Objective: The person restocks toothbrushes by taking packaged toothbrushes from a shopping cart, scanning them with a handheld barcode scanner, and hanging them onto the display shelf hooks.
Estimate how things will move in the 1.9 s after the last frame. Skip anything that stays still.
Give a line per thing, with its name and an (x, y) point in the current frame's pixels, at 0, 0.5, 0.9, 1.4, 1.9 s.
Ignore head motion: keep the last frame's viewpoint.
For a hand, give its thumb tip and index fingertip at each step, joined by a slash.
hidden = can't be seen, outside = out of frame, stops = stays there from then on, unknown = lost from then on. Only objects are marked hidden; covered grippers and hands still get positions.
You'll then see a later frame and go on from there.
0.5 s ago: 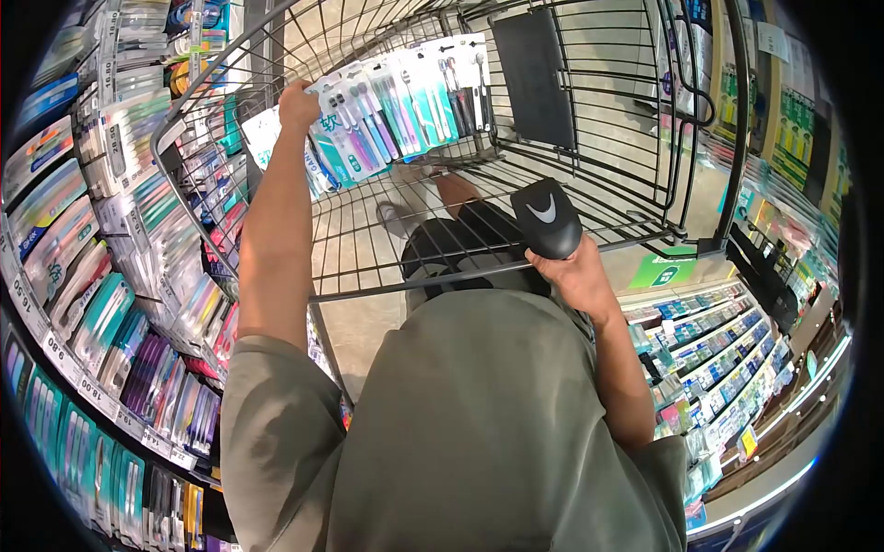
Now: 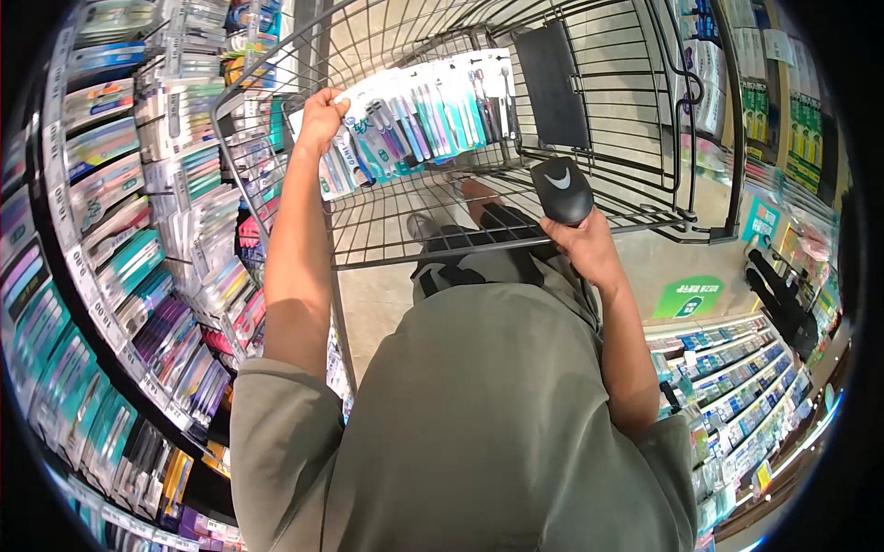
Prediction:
white-backed toothbrush pack: (305, 127) (270, 317) (274, 382) (299, 352) (340, 311)
black handheld barcode scanner: (562, 190) (484, 306) (423, 371) (460, 321) (541, 220)
left hand: (349, 100)/(348, 99) (178, 279)/(181, 267) (166, 366)/(172, 370) (191, 306)/(217, 318) (294, 299)/(303, 268)
right hand: (544, 224)/(552, 213) (482, 352)/(476, 314) (442, 406)/(420, 371) (461, 366)/(455, 323) (536, 253)/(544, 228)

